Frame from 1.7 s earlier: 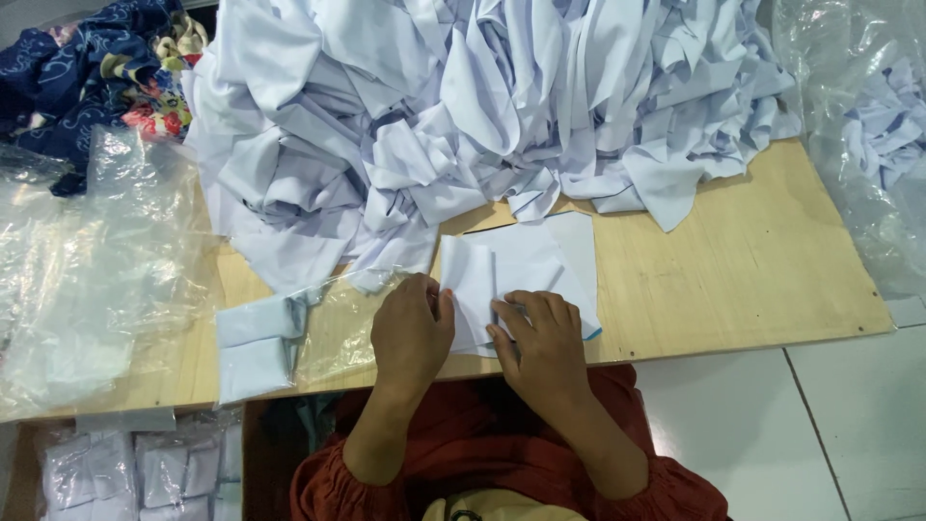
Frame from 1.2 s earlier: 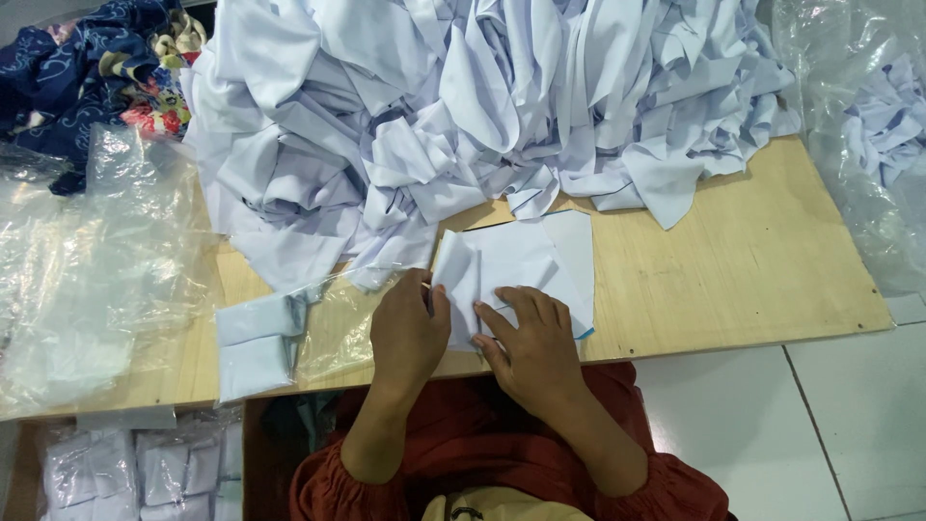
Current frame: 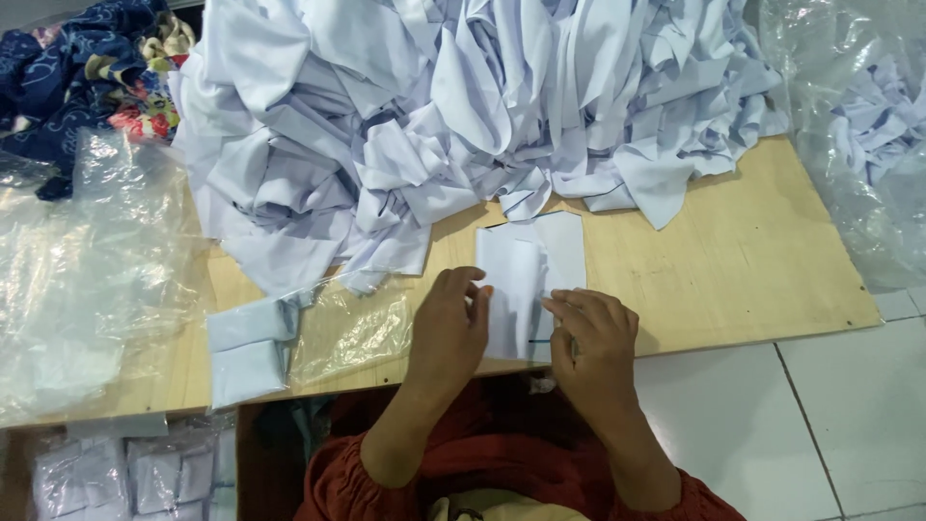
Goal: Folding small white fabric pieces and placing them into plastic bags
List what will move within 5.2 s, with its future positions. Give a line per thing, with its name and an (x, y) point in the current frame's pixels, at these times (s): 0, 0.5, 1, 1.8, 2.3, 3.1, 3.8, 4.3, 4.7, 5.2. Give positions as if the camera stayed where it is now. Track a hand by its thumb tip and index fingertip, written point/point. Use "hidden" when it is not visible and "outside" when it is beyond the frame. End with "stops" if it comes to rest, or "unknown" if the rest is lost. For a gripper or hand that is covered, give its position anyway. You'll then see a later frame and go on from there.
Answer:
white fabric piece: (527, 285) (518, 286) (511, 285) (505, 289) (523, 287) (519, 294) (519, 294) (525, 289) (531, 283) (533, 280)
left hand: (489, 289)/(483, 277) (475, 298)/(459, 282) (472, 309)/(460, 280) (461, 290)/(444, 260) (541, 330)/(530, 292) (503, 348)/(502, 341) (478, 316)/(502, 316) (493, 339)/(501, 319) (508, 290)/(497, 293) (509, 284)/(493, 272)
right hand: (565, 322)/(543, 304) (512, 290)/(518, 262) (514, 289)/(518, 280) (496, 332)/(490, 307) (590, 306)/(561, 298) (563, 325)/(536, 308) (503, 373)/(504, 355) (548, 330)/(537, 330) (548, 297)/(546, 294) (528, 329)/(519, 307)

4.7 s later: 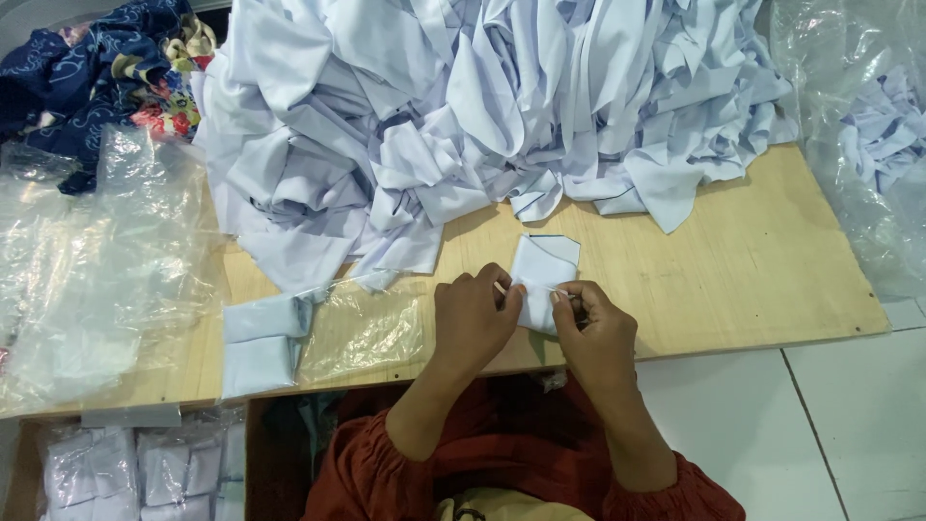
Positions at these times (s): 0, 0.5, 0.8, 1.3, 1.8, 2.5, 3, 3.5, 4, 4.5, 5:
white fabric piece: (543, 284) (545, 280) (546, 275) (550, 264) (553, 262) (547, 241) (543, 253) (555, 246) (547, 243) (554, 240) (558, 262)
clear plastic bag with folded white fabric: (321, 337) (321, 337) (321, 337) (321, 337) (321, 337) (321, 337) (321, 337) (321, 337) (321, 337) (317, 340) (406, 327)
left hand: (519, 290)/(508, 293) (520, 284)/(505, 272) (517, 296)/(523, 279) (526, 251)/(512, 241) (541, 245)/(535, 238) (558, 251)/(537, 222) (549, 263)/(550, 250) (543, 254)/(543, 240) (530, 242)/(528, 232) (410, 318)/(388, 322) (488, 341)/(487, 345)
right hand: (559, 297)/(557, 295) (539, 328)/(530, 307) (561, 293)/(550, 282) (594, 246)/(586, 236) (551, 279)/(560, 274) (558, 241)/(568, 223) (559, 249)/(574, 214) (570, 243)/(576, 232) (554, 252)/(562, 235) (563, 243)/(571, 231) (570, 268)/(573, 253)

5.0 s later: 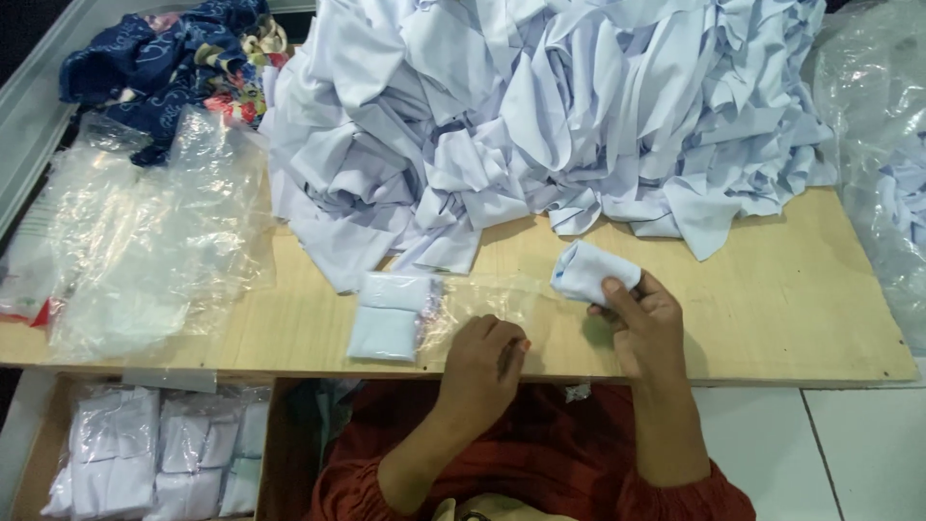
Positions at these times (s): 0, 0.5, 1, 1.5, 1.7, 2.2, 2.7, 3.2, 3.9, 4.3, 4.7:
white fabric piece: (595, 275) (600, 315) (564, 336) (529, 324) (513, 329) (494, 337) (479, 340) (471, 340) stops
clear plastic bag with folded white fabric: (441, 321) (449, 321) (453, 320) stops
left hand: (522, 342)/(521, 346) (526, 334)/(518, 340) (524, 334)/(524, 338) (516, 365)/(524, 330) (529, 376)/(524, 332) (525, 374)/(523, 332) (516, 378)/(520, 330) (519, 389)/(522, 331) (513, 369)/(502, 323) stops
right hand: (607, 282)/(610, 269) (613, 324)/(614, 308) (574, 341)/(572, 331) (540, 327)/(539, 321) (530, 335)/(539, 306) (531, 335)/(533, 330) (537, 345)/(523, 343) (547, 358)/(516, 336) (535, 360)/(521, 338) (533, 363)/(506, 356) (532, 364)/(505, 356)

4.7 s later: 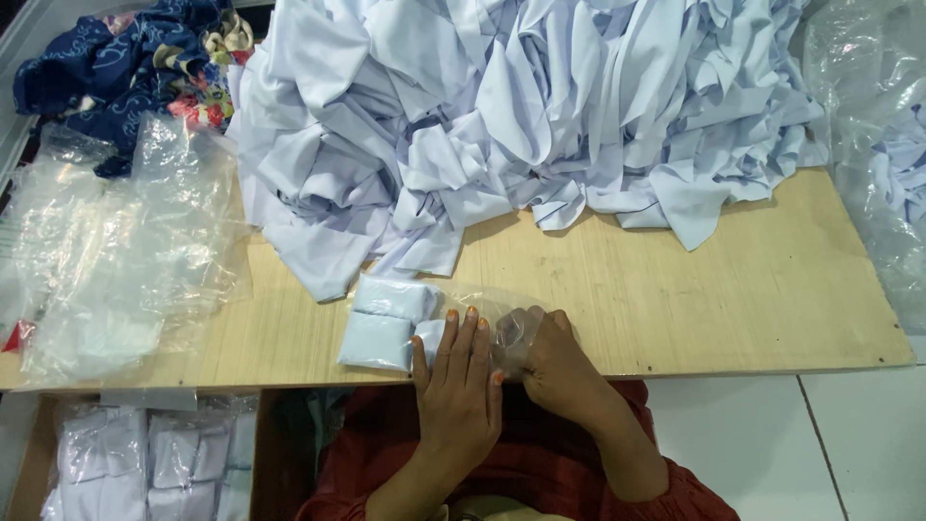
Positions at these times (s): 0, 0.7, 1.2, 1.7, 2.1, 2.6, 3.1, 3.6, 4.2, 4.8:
long white fabric piece: hidden hidden hidden hidden hidden (400, 93) (406, 108) (592, 198) (656, 276) (599, 298)
left hand: (496, 370)/(486, 324) (500, 372)/(487, 322) (500, 368)/(485, 318) (467, 375)/(478, 318) (470, 352)/(458, 302) (378, 78)/(380, 71) (405, 99)/(402, 98) (594, 220)/(591, 178) (587, 319)/(583, 309) (548, 303)/(537, 329)
right hand: (518, 364)/(491, 357) (497, 354)/(498, 346) (542, 316)/(547, 292) (469, 407)/(486, 319) (475, 385)/(483, 321) (403, 83)/(403, 83) (409, 103)/(406, 96) (622, 169)/(630, 139) (712, 266)/(726, 252) (541, 337)/(561, 323)

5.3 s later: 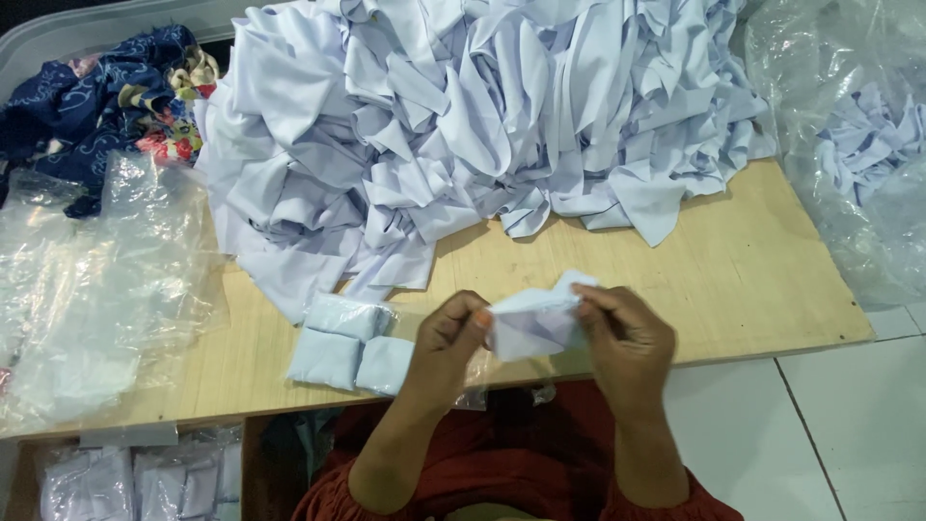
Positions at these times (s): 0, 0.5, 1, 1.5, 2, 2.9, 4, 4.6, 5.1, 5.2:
long white fabric piece: (538, 318) (507, 330) (326, 348) (605, 228) (595, 292) (592, 293) (553, 296) (495, 306) (504, 306) (508, 307)
left hand: (486, 312)/(493, 327) (437, 278)/(447, 298) (240, 361)/(118, 313) (338, 192)/(336, 219) (441, 315)/(432, 299) (422, 245)/(426, 226) (452, 360)/(459, 331) (429, 343)/(432, 322) (466, 326)/(461, 317) (461, 315)/(455, 316)
right hand: (579, 299)/(576, 290) (671, 283)/(654, 291) (540, 401)/(540, 401) (873, 252)/(858, 223) (773, 329)/(745, 302) (795, 336)/(765, 302) (653, 283)/(636, 255) (561, 323)/(550, 309) (549, 331)/(556, 293) (556, 331)/(564, 295)

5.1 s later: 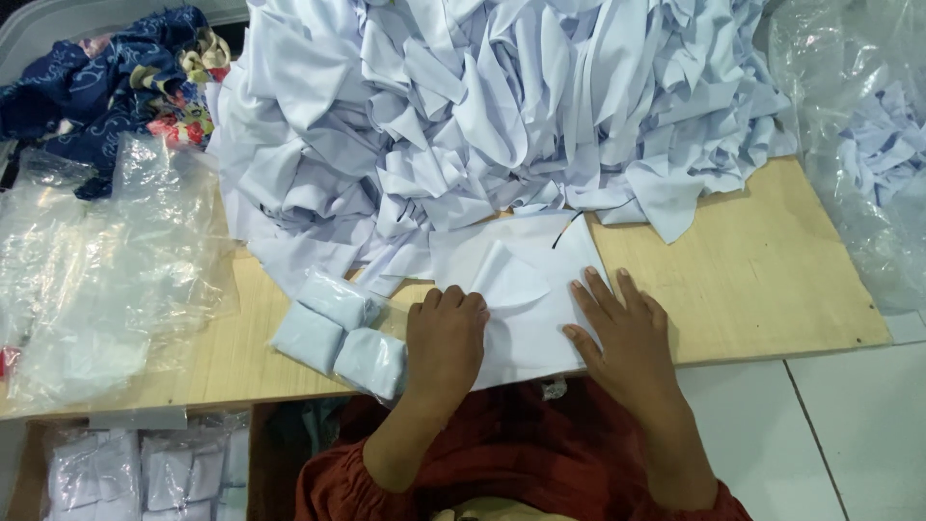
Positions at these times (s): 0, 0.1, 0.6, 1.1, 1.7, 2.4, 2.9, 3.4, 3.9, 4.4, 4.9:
long white fabric piece: (521, 300) (525, 301) (534, 302) (536, 298) (543, 302) (544, 311) (538, 280) (537, 272) (536, 284) (543, 268) (537, 269)
left hand: (482, 319)/(477, 310) (477, 308)/(471, 309) (462, 332)/(471, 319) (477, 371)/(474, 373) (485, 384)/(493, 371) (482, 374)/(494, 371) (460, 274)/(460, 255) (455, 275)/(446, 245) (470, 321)/(469, 321) (461, 260)/(463, 258) (513, 315)/(526, 293)
right hand: (567, 326)/(574, 288) (575, 326)/(582, 290) (630, 325)/(625, 297) (637, 346)/(633, 338) (633, 370)/(635, 340) (659, 371)/(650, 366) (615, 244)/(608, 235) (621, 240)/(616, 219) (623, 304)/(622, 306) (619, 260)/(616, 250) (619, 261)/(627, 260)

